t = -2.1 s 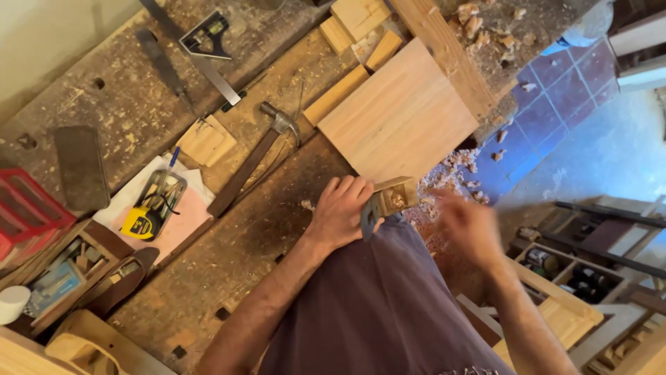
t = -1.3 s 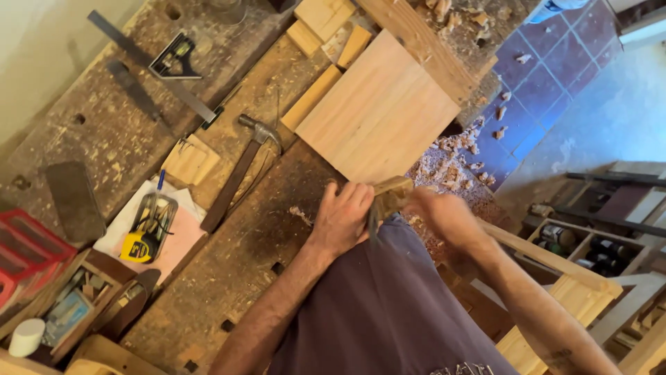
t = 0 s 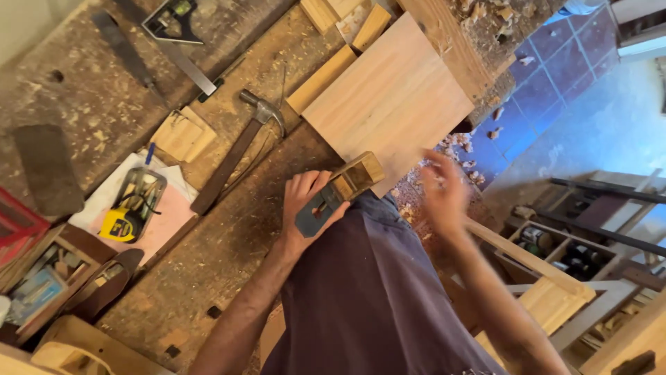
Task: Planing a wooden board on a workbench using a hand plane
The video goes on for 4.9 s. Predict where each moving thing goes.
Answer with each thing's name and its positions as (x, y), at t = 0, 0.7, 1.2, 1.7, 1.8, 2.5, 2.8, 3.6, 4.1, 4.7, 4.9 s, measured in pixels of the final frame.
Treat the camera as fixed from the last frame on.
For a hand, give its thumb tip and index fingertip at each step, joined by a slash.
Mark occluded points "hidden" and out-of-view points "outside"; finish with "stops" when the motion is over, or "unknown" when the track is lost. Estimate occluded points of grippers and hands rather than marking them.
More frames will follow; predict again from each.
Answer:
small wooden hand plane with dark blade: (343, 187) (489, 34) (390, 132) (372, 140) (406, 108) (362, 158) (406, 123) (411, 164) (332, 214) (334, 209) (335, 202)
left hand: (348, 204)/(331, 177) (470, 65)/(460, 39) (394, 141)/(385, 115) (377, 153)/(370, 122) (404, 119)/(404, 89) (366, 173)/(359, 146) (399, 133)/(399, 108) (408, 182)/(402, 149) (337, 228)/(320, 203) (338, 223)/(321, 198) (340, 215)/(328, 197)
right hand: (430, 167)/(432, 152) (502, 1)/(495, 7) (411, 105)/(407, 103) (404, 109)/(398, 111) (442, 78)/(435, 79) (392, 130)/(387, 127) (438, 93)/(433, 94) (459, 155)/(451, 154) (383, 197)/(387, 158) (408, 149)/(443, 135) (398, 140)/(439, 128)

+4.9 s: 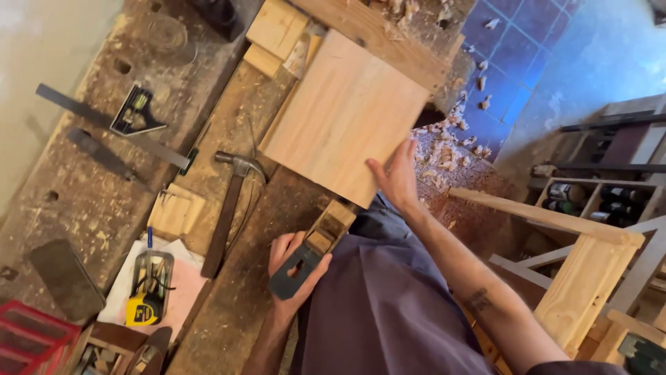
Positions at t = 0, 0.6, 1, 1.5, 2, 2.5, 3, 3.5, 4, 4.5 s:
small wooden hand plane with dark blade: (319, 241) (302, 247) (309, 206) (380, 47) (369, 119) (333, 196) (386, 87) (372, 114) (295, 244) (313, 253)
wide pale wooden board: (347, 118) (340, 104) stops
left hand: (328, 252)/(312, 237) (313, 262)/(291, 244) (323, 216)/(301, 192) (371, 64)/(374, 40) (367, 145)/(361, 108) (342, 211)/(320, 187) (381, 88)/(373, 69) (374, 141)/(363, 100) (307, 256)/(281, 239) (326, 266)/(301, 255)
right hand: (369, 157)/(406, 132) (380, 147)/(389, 117) (315, 168)/(311, 162) (396, 12)/(393, 19) (384, 108)/(386, 106) (369, 152)/(363, 139) (394, 57)/(389, 60) (384, 109)/(385, 103) (434, 157)/(459, 123) (361, 187)/(355, 149)

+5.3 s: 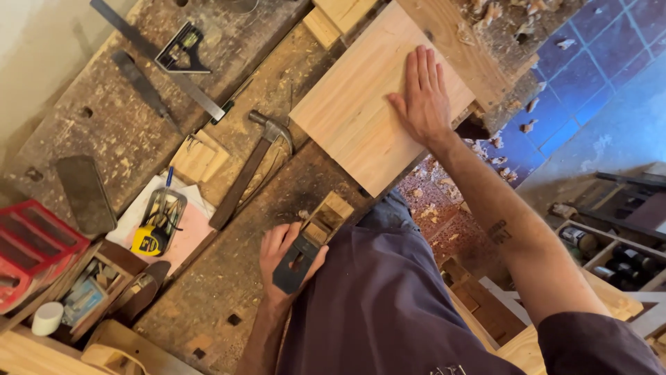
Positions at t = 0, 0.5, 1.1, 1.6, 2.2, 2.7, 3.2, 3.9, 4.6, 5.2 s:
small wooden hand plane with dark blade: (315, 232) (311, 237) (307, 241) (317, 238) (318, 233) (318, 255) (301, 282) (228, 294) (227, 286) (227, 286)
wide pale wooden board: (382, 100) (382, 100) (382, 100) (382, 100) (382, 100) (382, 100) (382, 100) (383, 109) (382, 139) (386, 164)
left hand: (325, 246)/(300, 226) (319, 249)/(295, 232) (314, 254)/(291, 237) (324, 251)/(300, 233) (331, 246)/(305, 230) (326, 267)/(301, 254) (307, 303)/(280, 293) (243, 297)/(221, 313) (379, 214)/(333, 210) (380, 210)/(380, 207)
right hand: (387, 95)/(414, 53) (354, 170)/(357, 126) (345, 166)/(345, 124) (341, 187)/(326, 143) (426, 29)/outside (357, 132)/(361, 92) (346, 228)/(336, 209) (437, 120)/(463, 94) (444, 177)/(448, 169) (442, 233)/(453, 230)

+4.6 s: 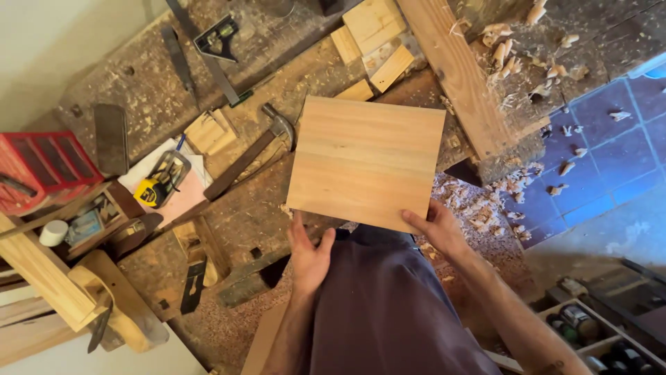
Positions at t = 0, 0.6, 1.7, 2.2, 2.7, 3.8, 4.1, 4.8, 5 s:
wide pale wooden board: (366, 164) (356, 188) (343, 235) (317, 214) (336, 237) (327, 250) (326, 201) (357, 247) (355, 214)
left hand: (330, 230)/(295, 215) (324, 225)/(328, 223) (256, 237)/(278, 230) (277, 220)/(296, 201) (286, 216)/(310, 197) (284, 232)/(307, 216) (264, 229)/(260, 200) (274, 270)/(256, 213) (303, 219)/(293, 195)
right hand: (401, 214)/(411, 208) (369, 262)/(381, 262) (465, 259)/(411, 214) outside/(342, 313) outside/(322, 306) outside/(315, 321) (374, 312)/(390, 249) (378, 231)/(400, 208) (360, 184)/(372, 154)

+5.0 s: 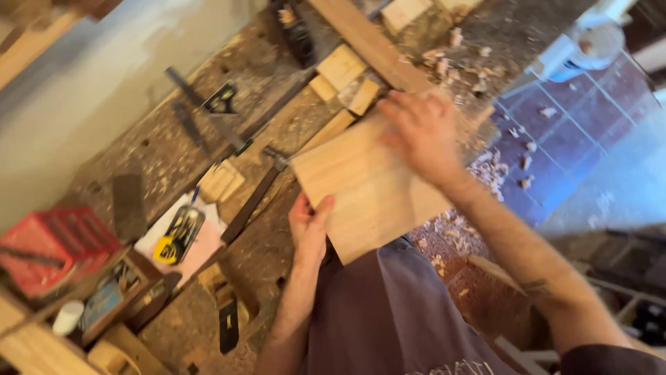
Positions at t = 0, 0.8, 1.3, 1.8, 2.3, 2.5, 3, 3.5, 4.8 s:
small wooden hand plane with dark blade: (227, 299) (227, 299) (227, 299) (227, 299) (227, 299) (227, 299) (227, 299) (293, 231) (403, 146)
wide pale wooden board: (377, 185) (369, 180) (322, 192) (389, 166) (391, 162) (388, 162) stops
left hand: (336, 199)/(321, 186) (341, 189)/(329, 188) (298, 224)/(288, 221) (358, 175)/(346, 175) (361, 197)/(350, 197) (338, 242)/(334, 241) (253, 321)/(217, 332) (281, 250)/(262, 230) (389, 136)/(397, 119)
right hand: (380, 142)/(384, 115) (451, 168)/(455, 159) (442, 143)/(444, 140) (446, 226)/(449, 231) (414, 196)/(420, 208) (395, 199)/(399, 195) (330, 267)/(326, 265) (307, 236)/(300, 202) (402, 128)/(411, 112)

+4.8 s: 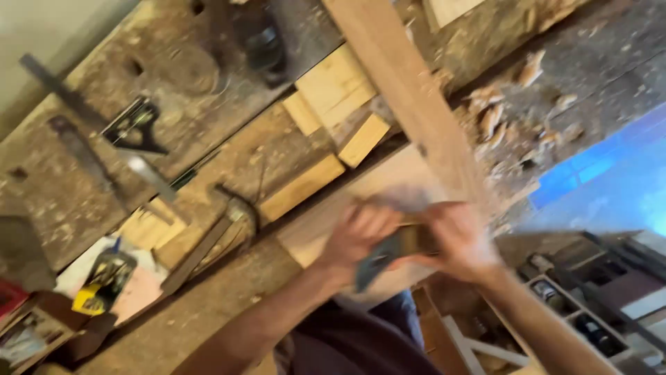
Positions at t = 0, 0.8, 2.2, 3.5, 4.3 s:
small wooden hand plane with dark blade: (404, 243) (442, 157) (334, 273) (451, 187) (433, 197)
left hand: (387, 241)/(404, 217) (416, 178)/(423, 153) (337, 288)/(332, 257) (448, 217)/(437, 176) (418, 215)/(405, 194)
right hand: (408, 255)/(428, 226) (414, 200)/(440, 166) (335, 298)/(352, 258) (443, 210)/(469, 169) (412, 223)/(432, 176)

